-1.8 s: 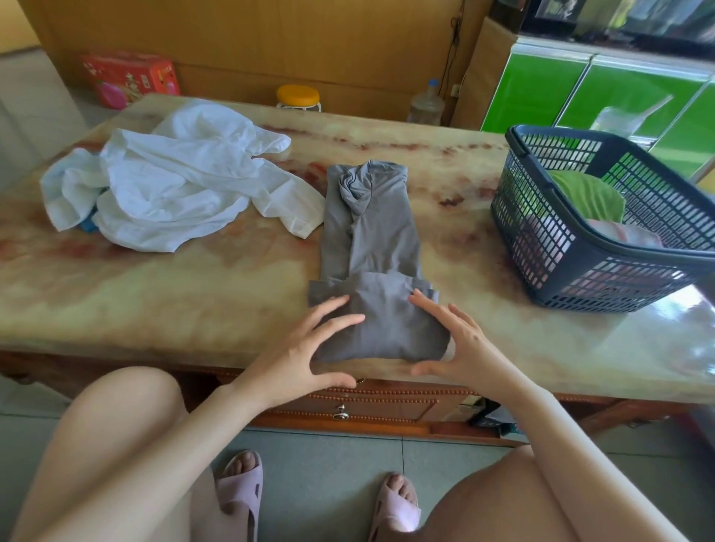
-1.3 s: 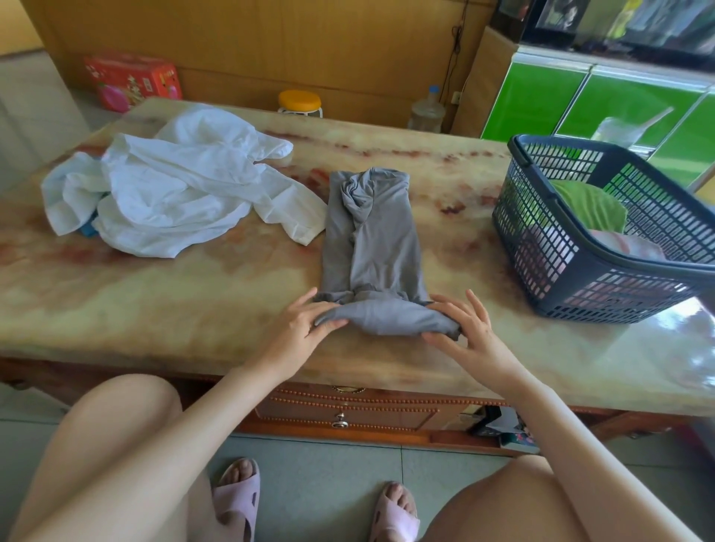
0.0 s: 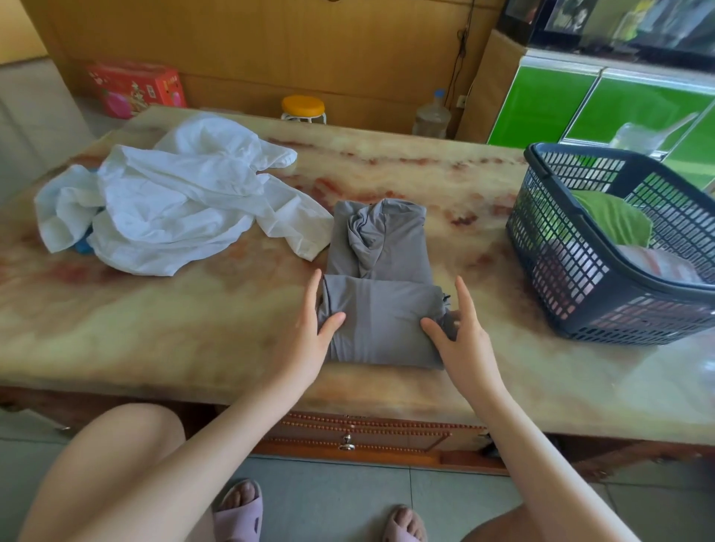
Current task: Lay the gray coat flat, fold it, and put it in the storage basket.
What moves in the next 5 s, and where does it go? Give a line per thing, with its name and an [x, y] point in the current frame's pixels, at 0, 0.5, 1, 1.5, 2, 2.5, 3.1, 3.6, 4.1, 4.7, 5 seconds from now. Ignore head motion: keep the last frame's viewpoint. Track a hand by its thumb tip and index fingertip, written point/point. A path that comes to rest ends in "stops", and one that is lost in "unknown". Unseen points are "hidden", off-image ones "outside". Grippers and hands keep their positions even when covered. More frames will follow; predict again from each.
gray coat: [382, 288] [383, 288] [385, 267] [383, 295] [377, 295] [382, 294] [384, 279] [378, 280] stops
left hand: [342, 308]/[320, 265] [358, 364]/[359, 297] [360, 294]/[346, 307] [348, 262]/[344, 276] [340, 296]/[323, 242] [348, 352]/[361, 275] [347, 243]/[326, 274] [333, 249]/[331, 267] [331, 296]/[314, 274] [317, 285]/[313, 249] [324, 252]/[301, 223]
right hand: [425, 316]/[459, 274] [408, 376]/[412, 297] [425, 313]/[430, 288] [423, 266]/[435, 300] [415, 304]/[405, 270] [416, 360]/[418, 283] [429, 252]/[429, 283] [411, 272]/[418, 262] [410, 291]/[445, 253] [417, 312]/[445, 247] [428, 257]/[435, 237]

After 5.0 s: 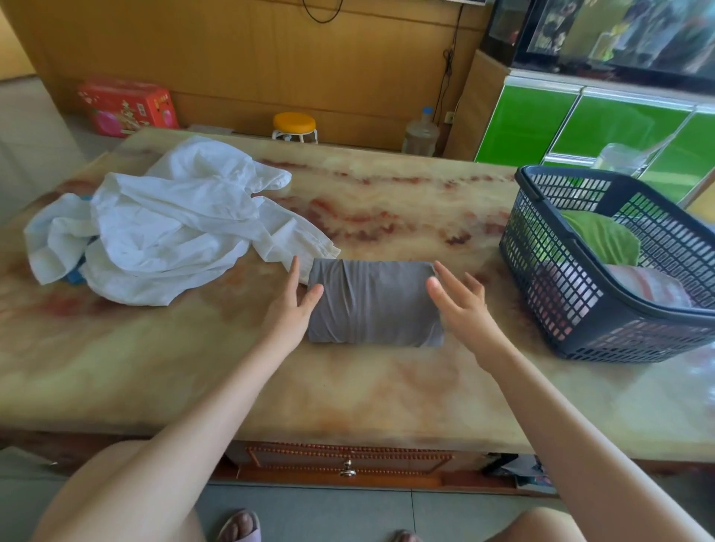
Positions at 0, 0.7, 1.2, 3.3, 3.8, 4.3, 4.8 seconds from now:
gray coat: [373, 303] [376, 306] [375, 307] [609, 197] [599, 216] [603, 207] [602, 209]
left hand: [323, 279]/[299, 249] [329, 302]/[316, 246] [337, 306]/[337, 269] [555, 187]/[553, 150] [595, 217]/[565, 183] [593, 226]/[573, 181] [586, 232]/[573, 181]
right hand: [427, 282]/[433, 261] [417, 306]/[427, 287] [415, 306]/[418, 276] [623, 195]/[630, 160] [590, 208]/[590, 195] [590, 205]/[598, 180] [593, 216]/[594, 189]

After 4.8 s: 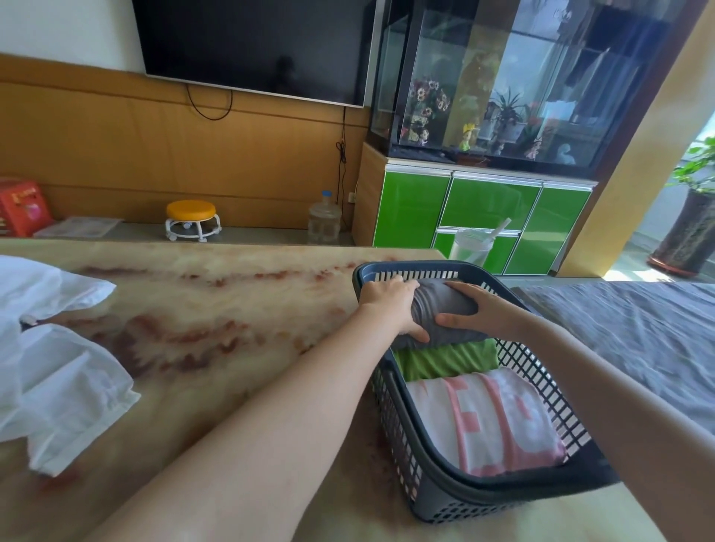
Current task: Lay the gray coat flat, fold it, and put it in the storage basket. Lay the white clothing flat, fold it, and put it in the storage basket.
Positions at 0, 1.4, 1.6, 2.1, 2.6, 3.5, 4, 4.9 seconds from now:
gray coat: [439, 313] [356, 307] stops
white hooded jacket: [50, 367] outside outside outside outside outside outside outside
left hand: [432, 337]/[416, 277] outside outside outside outside outside/[14, 480] [30, 401]/[30, 365] [70, 433]/[83, 376]
right hand: [434, 320]/[441, 282] [68, 433]/[58, 437] [134, 433]/[128, 435] outside/[61, 427] [213, 461]/[210, 456] [228, 355]/[245, 371] [182, 341]/[190, 353] [242, 307]/[258, 278]

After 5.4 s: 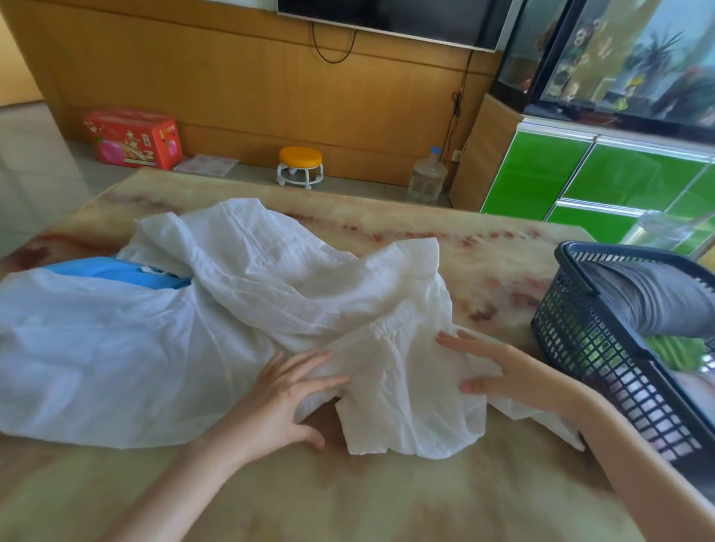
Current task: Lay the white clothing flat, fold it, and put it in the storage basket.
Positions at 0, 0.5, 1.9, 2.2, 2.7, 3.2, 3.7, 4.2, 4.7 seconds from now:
white hooded jacket: [263, 330] [270, 319] [286, 308] [339, 387] [346, 420] [333, 422] [340, 379] [337, 390] [330, 376]
left hand: [332, 444]/[354, 371] [354, 335]/[356, 341] [309, 307]/[321, 304] [359, 356]/[386, 359] [387, 461]/[373, 364] [386, 393]/[369, 370] [307, 297]/[289, 263] [321, 491]/[320, 443] [286, 465]/[291, 425]
right hand: [458, 388]/[433, 337] [467, 354]/[462, 355] [444, 316]/[430, 312] [532, 366]/[520, 354] [479, 353]/[475, 342] [413, 325]/[429, 318] [381, 249]/[406, 207] [430, 475]/[425, 417] [476, 436]/[461, 423]

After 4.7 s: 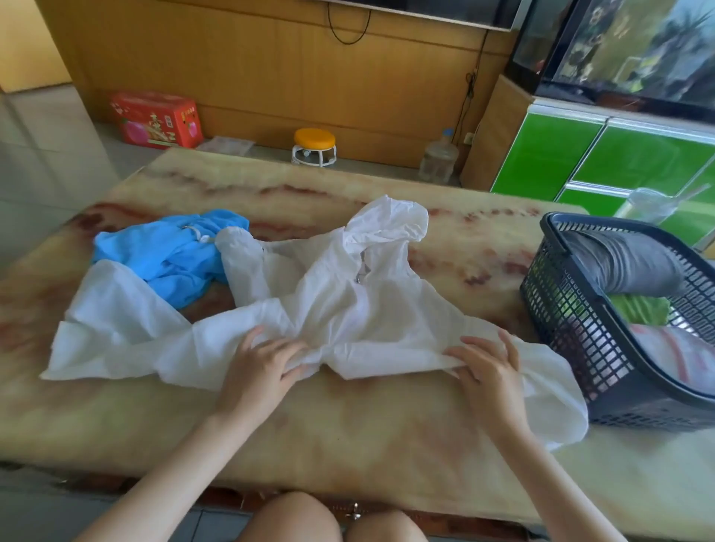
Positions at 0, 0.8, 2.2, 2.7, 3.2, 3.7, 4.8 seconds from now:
white hooded jacket: [341, 313] [351, 310] [351, 310] [349, 319] [353, 364] [348, 361] [347, 377]
left hand: [305, 382]/[309, 352] [331, 402]/[342, 351] [328, 409]/[328, 364] [284, 335]/[299, 322] [291, 378]/[328, 376] [310, 441]/[303, 411] [287, 412]/[283, 414]
right hand: [459, 366]/[447, 357] [383, 364]/[386, 325] [374, 384]/[373, 331] [409, 324]/[417, 344] [442, 377]/[400, 331] [412, 421]/[400, 423] [431, 435]/[429, 450]

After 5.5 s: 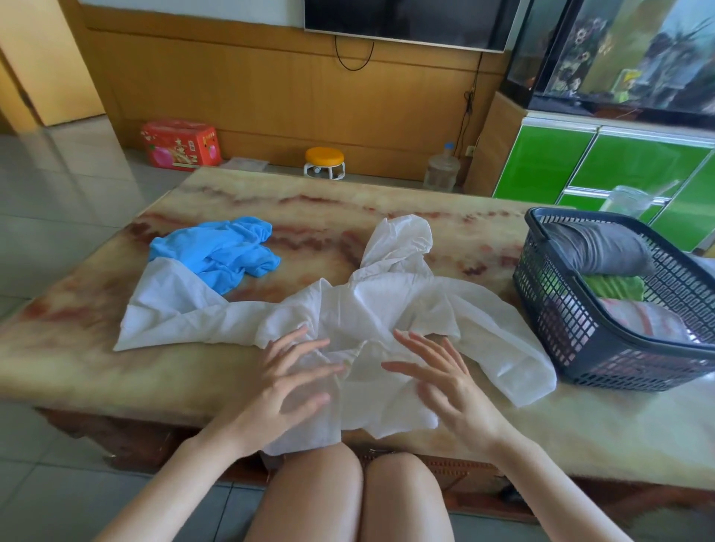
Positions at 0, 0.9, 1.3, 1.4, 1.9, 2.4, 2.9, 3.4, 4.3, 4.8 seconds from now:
white hooded jacket: [360, 341] [362, 343] [364, 347] [364, 347] [368, 365] [359, 346] [352, 340] [351, 328] [325, 288] [337, 299]
left hand: [322, 386]/[343, 369] [251, 347]/[256, 327] [304, 355]/[298, 336] [297, 355]/[302, 349] [311, 301]/[316, 294] [324, 282]/[308, 294] [311, 299]/[301, 313] [309, 276]/[300, 289] [257, 216]/[265, 201] [272, 277]/[291, 265]
right hand: [412, 382]/[382, 365] [468, 358]/[453, 336] [432, 385]/[445, 332] [442, 395]/[435, 354] [434, 305]/[437, 290] [357, 268]/[350, 257] [348, 288]/[355, 282] [343, 272]/[352, 270] [327, 195]/[327, 176] [383, 247]/[386, 238]

